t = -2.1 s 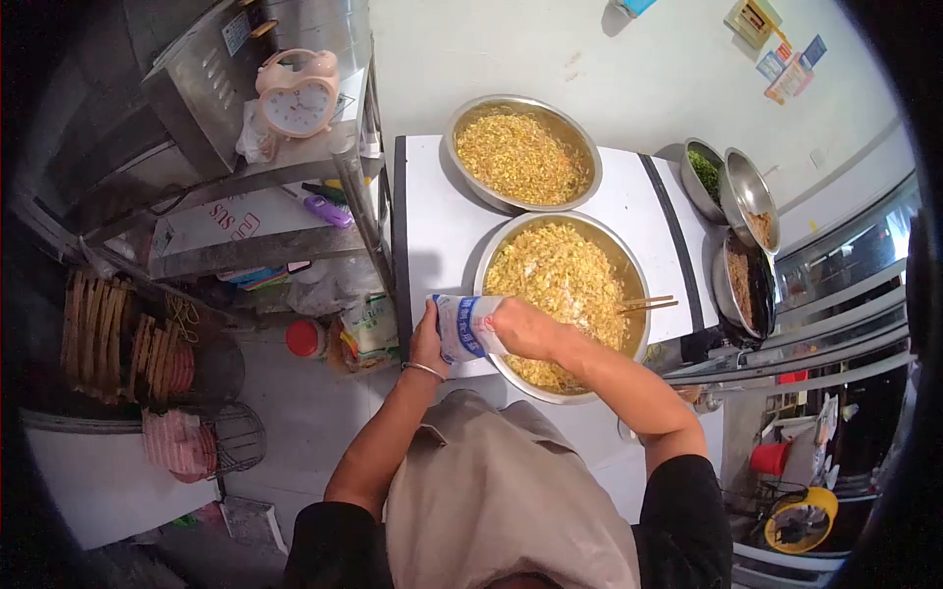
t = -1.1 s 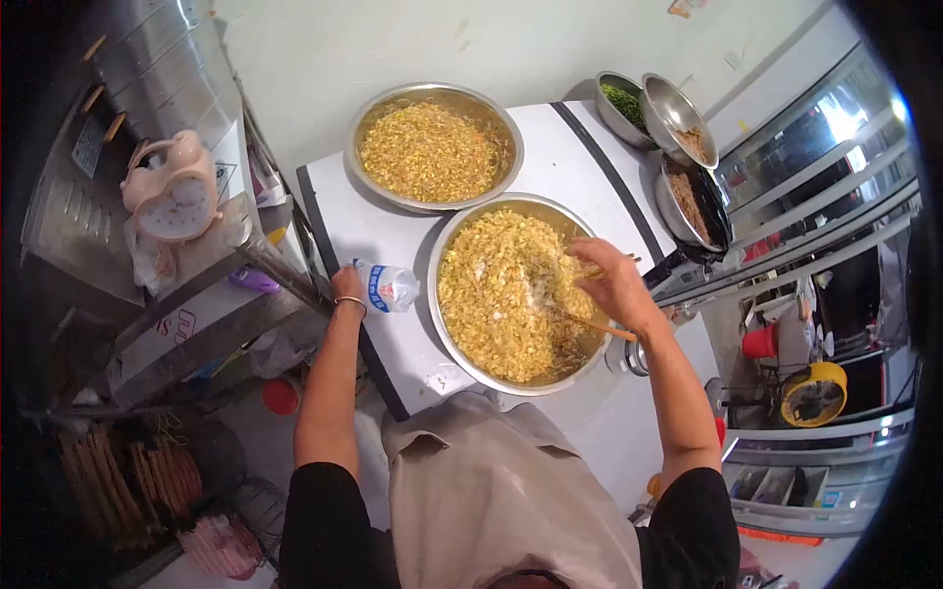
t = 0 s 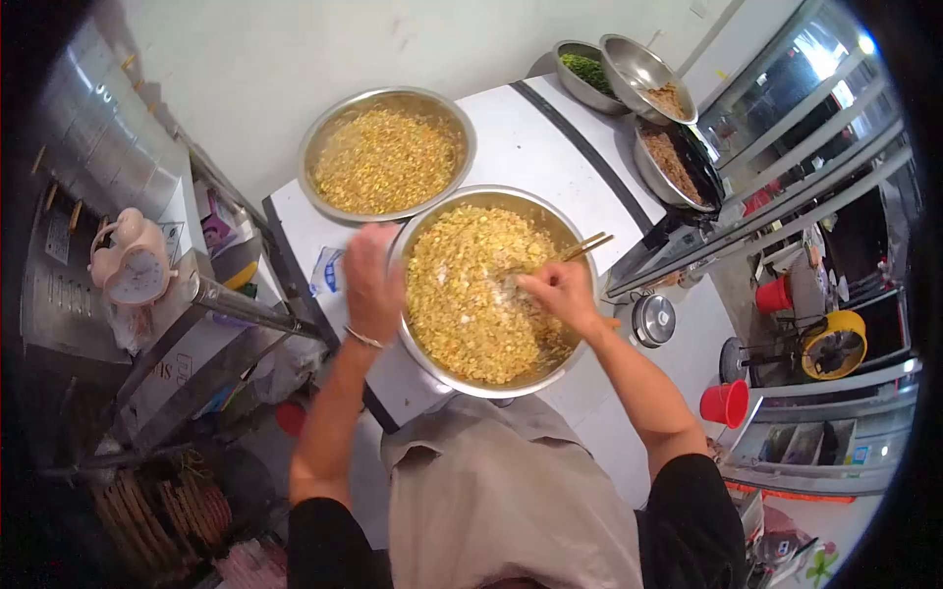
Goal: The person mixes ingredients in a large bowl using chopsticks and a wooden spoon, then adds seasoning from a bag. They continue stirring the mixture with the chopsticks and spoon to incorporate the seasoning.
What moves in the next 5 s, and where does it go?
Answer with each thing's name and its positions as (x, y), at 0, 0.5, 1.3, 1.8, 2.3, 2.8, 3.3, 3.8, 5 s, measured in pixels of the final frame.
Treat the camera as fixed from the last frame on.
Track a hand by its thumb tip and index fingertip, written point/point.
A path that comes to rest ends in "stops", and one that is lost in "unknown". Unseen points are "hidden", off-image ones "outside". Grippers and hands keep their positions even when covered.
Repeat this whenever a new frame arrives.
pair of wooden chopsticks: (582, 247) (582, 247) (582, 247) (562, 251) (616, 223) (582, 205) (572, 241) (557, 233) (539, 251)
wooden-handled spoon: (576, 316) (576, 316) (536, 312) (510, 310) (473, 339) (397, 322) (437, 311) (429, 310) (426, 312)
left hand: (399, 263)/(395, 228) (498, 278)/(470, 250) (626, 353)/(638, 322) (555, 331)/(551, 321) (525, 363)/(516, 368) (440, 352)/(431, 356) (478, 330)/(468, 338) (449, 325)/(441, 329) (465, 325)/(454, 333)
right hand: (529, 279)/(534, 296) (588, 259)/(533, 253) (624, 262)/(617, 240) (573, 267)/(570, 262) (630, 216)/(627, 223) (598, 203)/(588, 205) (580, 234)/(573, 236) (567, 220)/(561, 225) (553, 242)/(546, 249)

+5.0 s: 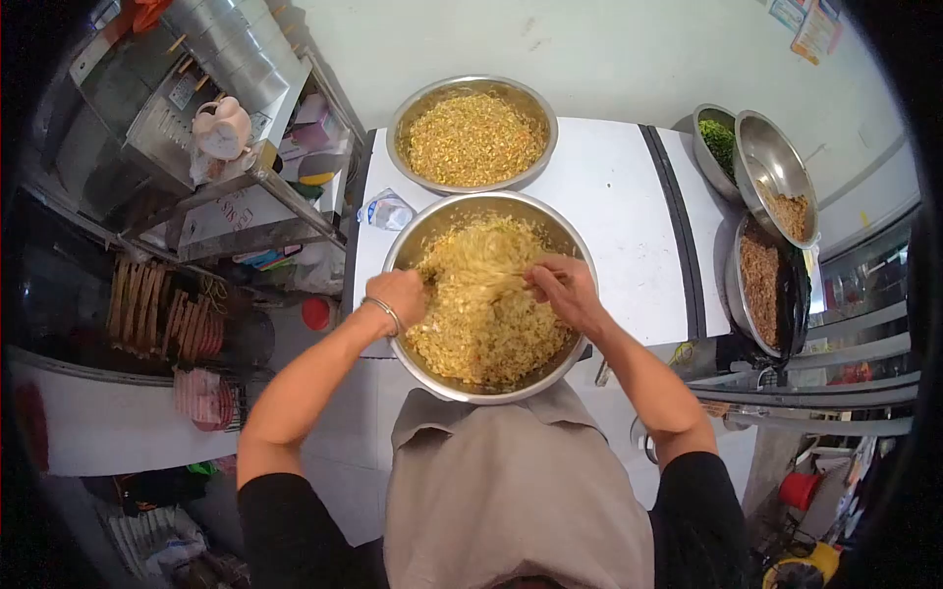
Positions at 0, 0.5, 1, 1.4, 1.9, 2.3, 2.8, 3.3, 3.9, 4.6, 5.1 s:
pair of wooden chopsticks: (522, 274) (532, 291) (531, 289) (539, 309) (536, 312) (532, 246) (566, 294) (563, 293) (545, 307) (543, 300) (528, 227)
wooden-handled spoon: (427, 280) (428, 308) (427, 309) (431, 335) (442, 352) (431, 286) (416, 331) (422, 346) (463, 362) (458, 338) (421, 269)
left hand: (419, 298)/(411, 300) (429, 312)/(411, 318) (422, 313)/(413, 316) (429, 346)/(422, 349) (442, 354)/(434, 357) (415, 305)/(404, 302) (414, 342)/(404, 344) (425, 359)/(408, 358) (459, 361)/(452, 367) (446, 347)/(444, 354) (400, 293)/(398, 286)
right hand: (534, 271)/(529, 276) (543, 278)/(536, 289) (543, 281)/(538, 294) (550, 296)/(541, 309) (548, 300)/(542, 313) (542, 252)/(535, 250) (576, 282)/(571, 290) (567, 290)/(566, 301) (558, 297)/(553, 307) (554, 283)/(548, 294) (542, 235)/(536, 231)

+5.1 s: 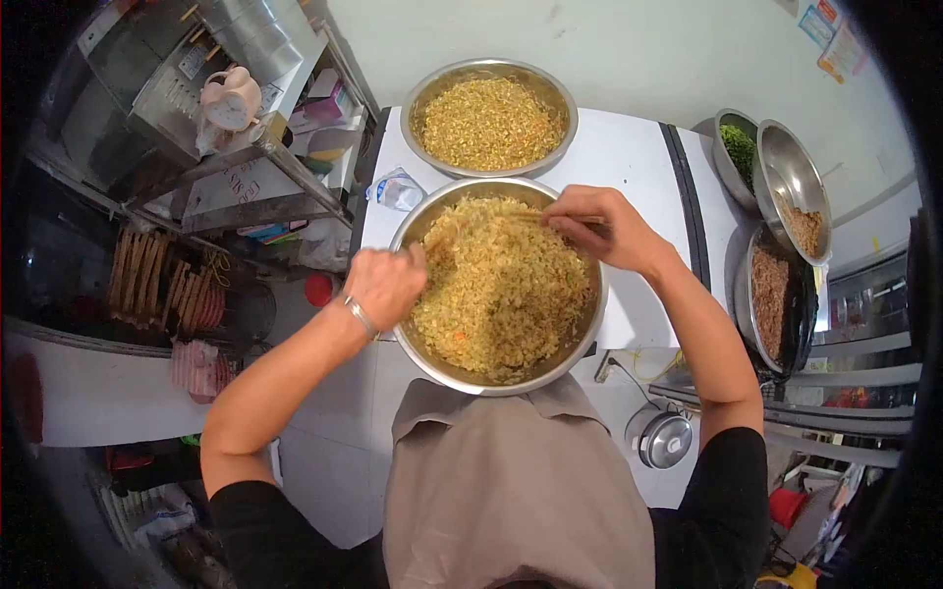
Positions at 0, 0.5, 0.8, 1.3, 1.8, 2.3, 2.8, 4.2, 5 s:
pair of wooden chopsticks: (544, 218) (550, 290) (581, 252) (575, 247) (564, 229) (540, 225) (537, 235) (574, 279) (532, 256)
wooden-handled spoon: (429, 253) (426, 309) (403, 271) (406, 269) (424, 244) (451, 250) (461, 243) (558, 229) (434, 284)
left hand: (405, 277)/(404, 269) (418, 317)/(411, 324) (394, 290)/(382, 294) (400, 281)/(392, 285) (414, 266)/(407, 269) (440, 252)/(432, 255) (446, 259)/(434, 259) (527, 214)/(533, 208) (431, 293)/(424, 298)
right hand: (558, 227)/(552, 222) (561, 281)/(553, 291) (587, 245)/(586, 257) (581, 241)/(579, 241) (573, 233)/(570, 236) (551, 229)/(547, 231) (541, 238)/(540, 239) (590, 294)/(585, 291) (546, 249)/(538, 256)

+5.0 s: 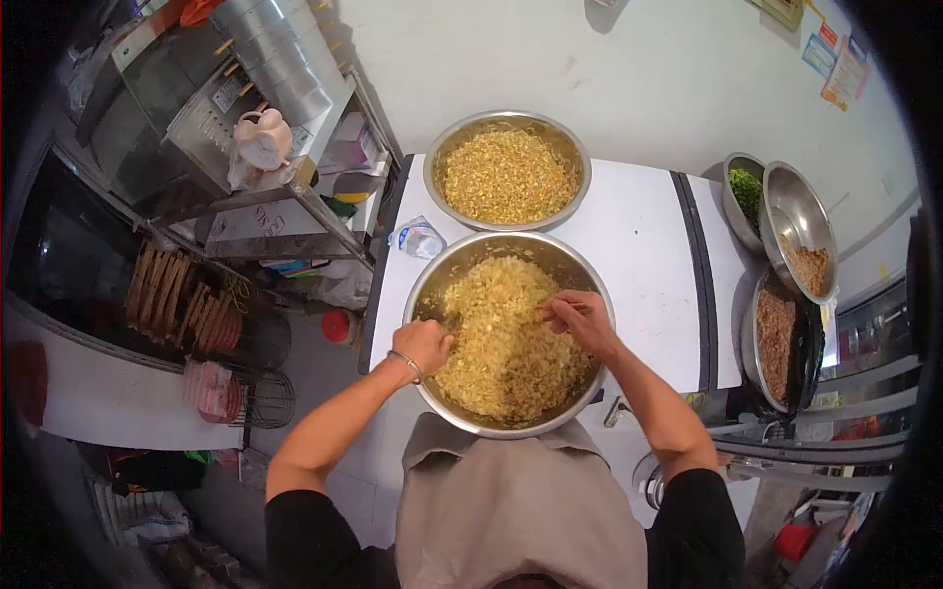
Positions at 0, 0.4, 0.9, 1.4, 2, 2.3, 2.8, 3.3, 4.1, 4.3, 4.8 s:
pair of wooden chopsticks: (544, 309) (543, 293) (546, 291) (541, 305) (549, 325) (580, 322) (552, 318) (559, 336) (558, 297) (569, 282) (556, 347)
wooden-handled spoon: (451, 331) (463, 308) (455, 301) (458, 323) (456, 344) (426, 323) (445, 343) (465, 360) (455, 334) (442, 305) (463, 384)
left hand: (447, 341)/(441, 344) (457, 322)/(445, 324) (438, 321)/(433, 319) (449, 330)/(442, 334) (454, 354)/(443, 358) (420, 343)/(405, 337) (436, 343)/(428, 345) (454, 365)/(445, 367) (437, 341)/(429, 338) (422, 317)/(419, 315) (463, 382)/(459, 388)
right hand: (557, 303)/(550, 309) (551, 292)/(548, 295) (561, 291)/(557, 293) (551, 299)/(545, 306) (561, 316)/(555, 325) (586, 316)/(587, 327) (561, 314)/(557, 323) (570, 317)/(563, 327) (569, 301)/(564, 300) (581, 293)/(577, 291) (566, 338)/(560, 348)

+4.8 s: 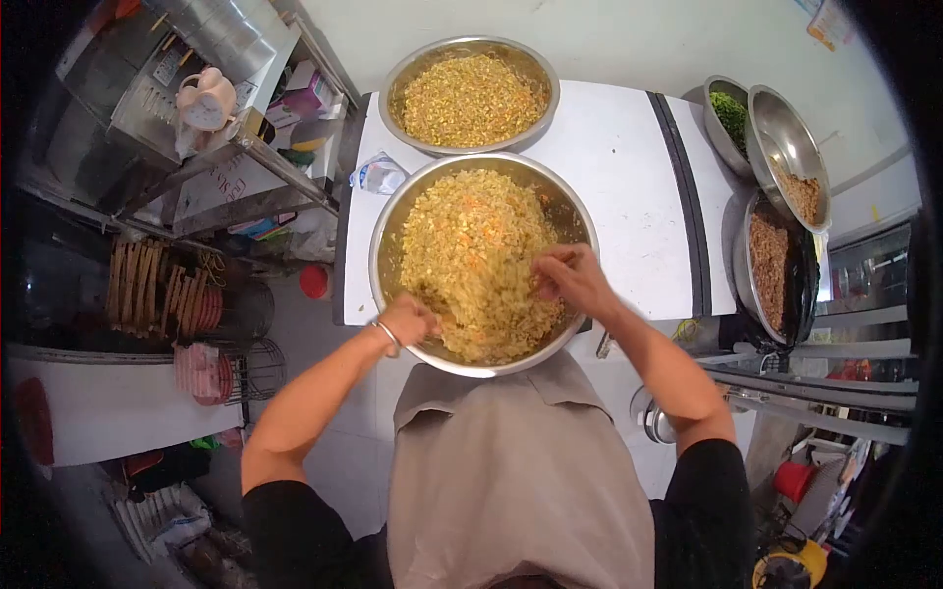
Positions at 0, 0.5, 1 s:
pair of wooden chopsticks: (533, 271) (537, 279) (555, 292)
wooden-handled spoon: (439, 321) (455, 324) (415, 296)
left hand: (438, 319)/(435, 326) (442, 327)/(437, 335) (393, 315)/(387, 315)
right hand: (543, 260)/(538, 271) (548, 264)/(540, 274) (557, 294)/(552, 293)

